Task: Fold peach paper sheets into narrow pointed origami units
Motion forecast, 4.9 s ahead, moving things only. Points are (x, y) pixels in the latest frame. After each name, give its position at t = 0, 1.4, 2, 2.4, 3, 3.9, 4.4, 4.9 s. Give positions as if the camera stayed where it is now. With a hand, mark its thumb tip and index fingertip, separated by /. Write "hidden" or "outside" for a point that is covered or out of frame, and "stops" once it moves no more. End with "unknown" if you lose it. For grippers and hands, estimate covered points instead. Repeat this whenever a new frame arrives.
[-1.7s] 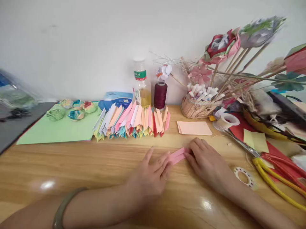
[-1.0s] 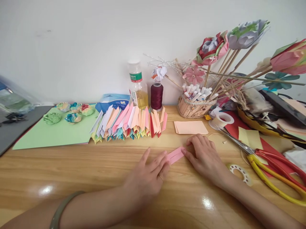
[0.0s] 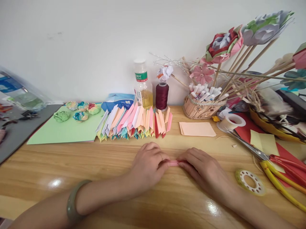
pink folded paper strip: (174, 163) (178, 163) (176, 163) (178, 168) (186, 161) hidden hidden hidden
peach origami paper: (198, 129) (198, 129) (198, 129) (198, 129) (198, 129) (197, 133) (184, 155) (180, 162)
left hand: (172, 162)/(173, 162) (168, 160)/(167, 161) (171, 164)/(167, 163) (178, 166)/(177, 168) (171, 163)/(175, 160) (160, 140)/(162, 137) (184, 176)/(183, 157) (170, 167)/(169, 165)
right hand: (181, 162)/(179, 165) (189, 156)/(191, 162) (182, 164)/(179, 162) (183, 170)/(183, 173) (205, 160)/(202, 161) (202, 142)/(198, 135) (194, 161)/(189, 161) (196, 165)/(185, 164)

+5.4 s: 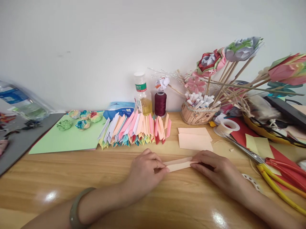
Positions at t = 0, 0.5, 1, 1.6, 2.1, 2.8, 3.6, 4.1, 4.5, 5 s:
left hand: (166, 167)/(168, 171) (160, 165)/(163, 163) (161, 167)/(164, 170) (162, 164)/(165, 169) (167, 170)/(182, 167) (173, 175)/(184, 169) (154, 174)/(170, 172) (149, 169)/(167, 173) (166, 165)/(172, 164) (173, 169)/(179, 167)
right hand: (194, 162)/(191, 166) (191, 160)/(191, 155) (192, 160)/(191, 156) (192, 159)/(189, 155) (192, 161)/(190, 156) (206, 184)/(186, 165) (208, 186)/(184, 167) (222, 184)/(198, 169) (199, 168)/(192, 162) (190, 186)/(183, 187)

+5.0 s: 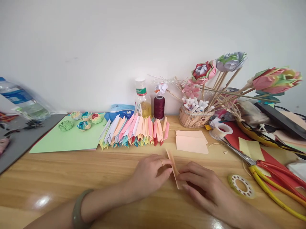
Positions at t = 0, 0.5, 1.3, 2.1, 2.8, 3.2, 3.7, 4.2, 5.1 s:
peach origami paper: (174, 170) (175, 168) (178, 170) (177, 169) (180, 168) (186, 193) stops
left hand: (170, 168)/(175, 167) (172, 177)/(173, 159) (167, 190)/(167, 198) (169, 190)/(170, 192) (167, 180)/(170, 173) (167, 181)/(173, 173) (168, 178)/(174, 173) stops
right hand: (185, 184)/(178, 186) (186, 180)/(177, 180) (182, 184)/(180, 190) (179, 178)/(181, 186) (181, 191)/(172, 186) (184, 168)/(187, 169) (185, 169)/(182, 170) (187, 177)/(178, 176) (203, 178)/(203, 191)

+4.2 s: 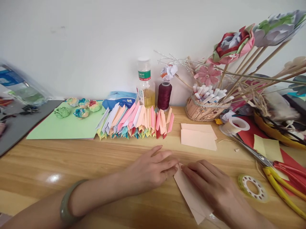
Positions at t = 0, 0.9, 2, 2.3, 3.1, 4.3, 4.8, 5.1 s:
peach origami paper: (193, 193) (193, 193) (185, 164) (184, 164) (188, 167) (195, 195) stops
left hand: (170, 173)/(179, 169) (169, 173)/(178, 170) (175, 182)/(178, 179) (175, 182)/(173, 183) (177, 179)/(178, 177) (174, 177)/(182, 175) (173, 179)/(181, 176) (173, 180)/(181, 177)
right hand: (194, 177)/(182, 173) (212, 179)/(210, 192) (189, 174)/(188, 180) (188, 172)/(189, 180) (198, 187)/(186, 185) (190, 176)/(185, 178) (195, 182)/(186, 180) (194, 182)/(188, 183)

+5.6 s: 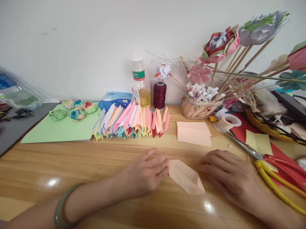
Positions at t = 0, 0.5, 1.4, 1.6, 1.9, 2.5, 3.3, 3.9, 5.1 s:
peach origami paper: (185, 177) (174, 157) (175, 159) (174, 158) (174, 157) (174, 157) (174, 157) (174, 158) (176, 162)
left hand: (165, 172)/(169, 168) (167, 168)/(164, 168) (166, 165)/(165, 166) (166, 164)/(166, 166) (165, 161)/(165, 164) (163, 159)/(162, 162) (170, 162)/(174, 164) (164, 164)/(161, 166) (166, 160)/(165, 162)
right hand: (208, 171)/(198, 173) (192, 166)/(183, 160) (189, 165)/(186, 168) (188, 164)/(187, 168) (187, 160)/(188, 167) (185, 159)/(187, 165) (194, 168)/(184, 168) (201, 168)/(186, 169) (191, 168)/(182, 162)

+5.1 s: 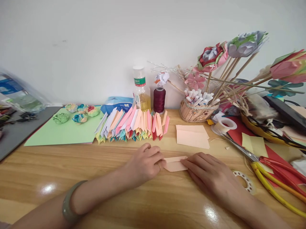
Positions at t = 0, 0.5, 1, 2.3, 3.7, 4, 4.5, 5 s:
left hand: (166, 161)/(165, 163) (168, 169)/(169, 165) (168, 163)/(168, 166) (168, 174)/(175, 165) (168, 172)/(170, 169) (171, 166)/(167, 170) (166, 163)/(164, 167) (163, 164)/(163, 164)
right hand: (189, 169)/(181, 164) (190, 168)/(182, 165) (188, 163)/(186, 167) (190, 176)/(175, 163) (187, 173)/(177, 169) (186, 171)/(178, 168) (179, 159)/(178, 162) (187, 154)/(188, 160)

